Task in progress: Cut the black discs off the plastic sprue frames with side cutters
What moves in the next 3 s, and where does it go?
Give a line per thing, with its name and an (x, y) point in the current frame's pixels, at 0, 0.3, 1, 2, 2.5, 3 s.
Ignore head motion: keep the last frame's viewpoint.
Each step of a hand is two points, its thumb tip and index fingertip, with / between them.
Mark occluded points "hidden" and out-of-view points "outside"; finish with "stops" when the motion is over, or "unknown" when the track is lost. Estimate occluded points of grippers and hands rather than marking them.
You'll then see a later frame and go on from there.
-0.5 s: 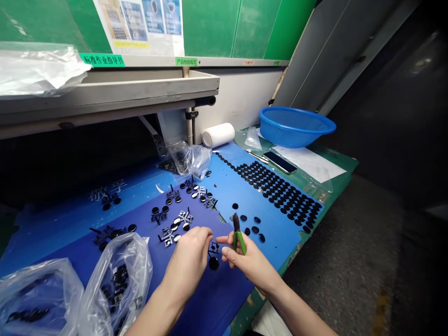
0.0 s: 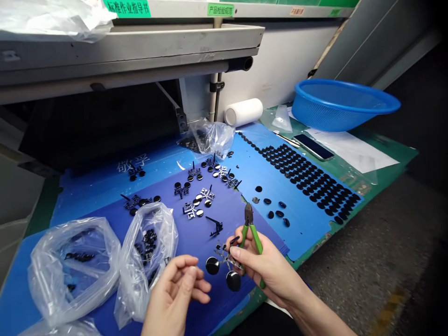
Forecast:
green-handled side cutters: (249, 227) (233, 222) (220, 268) (226, 268) (222, 268) (256, 251)
black plastic sprue frame: (225, 255) (209, 250) (206, 249) (209, 249) (198, 244) (198, 244)
small glossy black disc: (212, 265) (194, 260) (184, 253) (201, 260) (199, 259) hidden
large glossy black disc: (233, 280) (213, 274) (206, 280) (215, 279) hidden hidden
left hand: (199, 264)/(196, 260) (199, 264)/(198, 267) (190, 251)/(191, 266) (206, 259)/(205, 274) (201, 261)/(202, 266) (204, 256)/(203, 253)
right hand: (231, 246)/(237, 239) (214, 242)/(223, 238) (218, 276)/(206, 265) (233, 275)/(220, 264) (233, 276)/(223, 268) (248, 262)/(252, 266)

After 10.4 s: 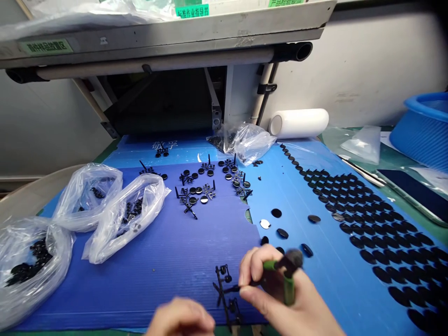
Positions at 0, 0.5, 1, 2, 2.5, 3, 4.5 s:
green-handled side cutters: (286, 273) (243, 308) (251, 264) (237, 291) (230, 303) (236, 301) (232, 298)
black plastic sprue frame: (225, 291) outside (216, 282) (187, 275) (193, 274) (197, 274) hidden
right hand: (243, 285)/(255, 287) (235, 316)/(223, 322) (229, 268)/(226, 264) unknown

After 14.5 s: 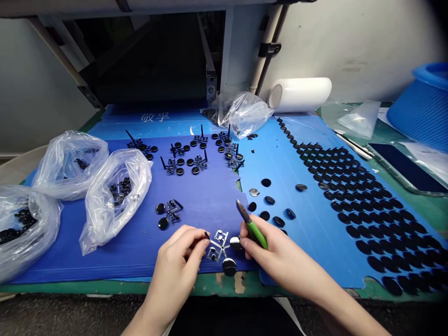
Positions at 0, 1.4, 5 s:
green-handled side cutters: (251, 226) (262, 245) hidden
black plastic sprue frame with two discs: (221, 248) (219, 262) (221, 276)
left hand: (208, 240)/(212, 241) (206, 245)/(213, 247) (206, 263)/(212, 259)
right hand: (243, 237)/(244, 241) (241, 261)/(247, 266) unknown

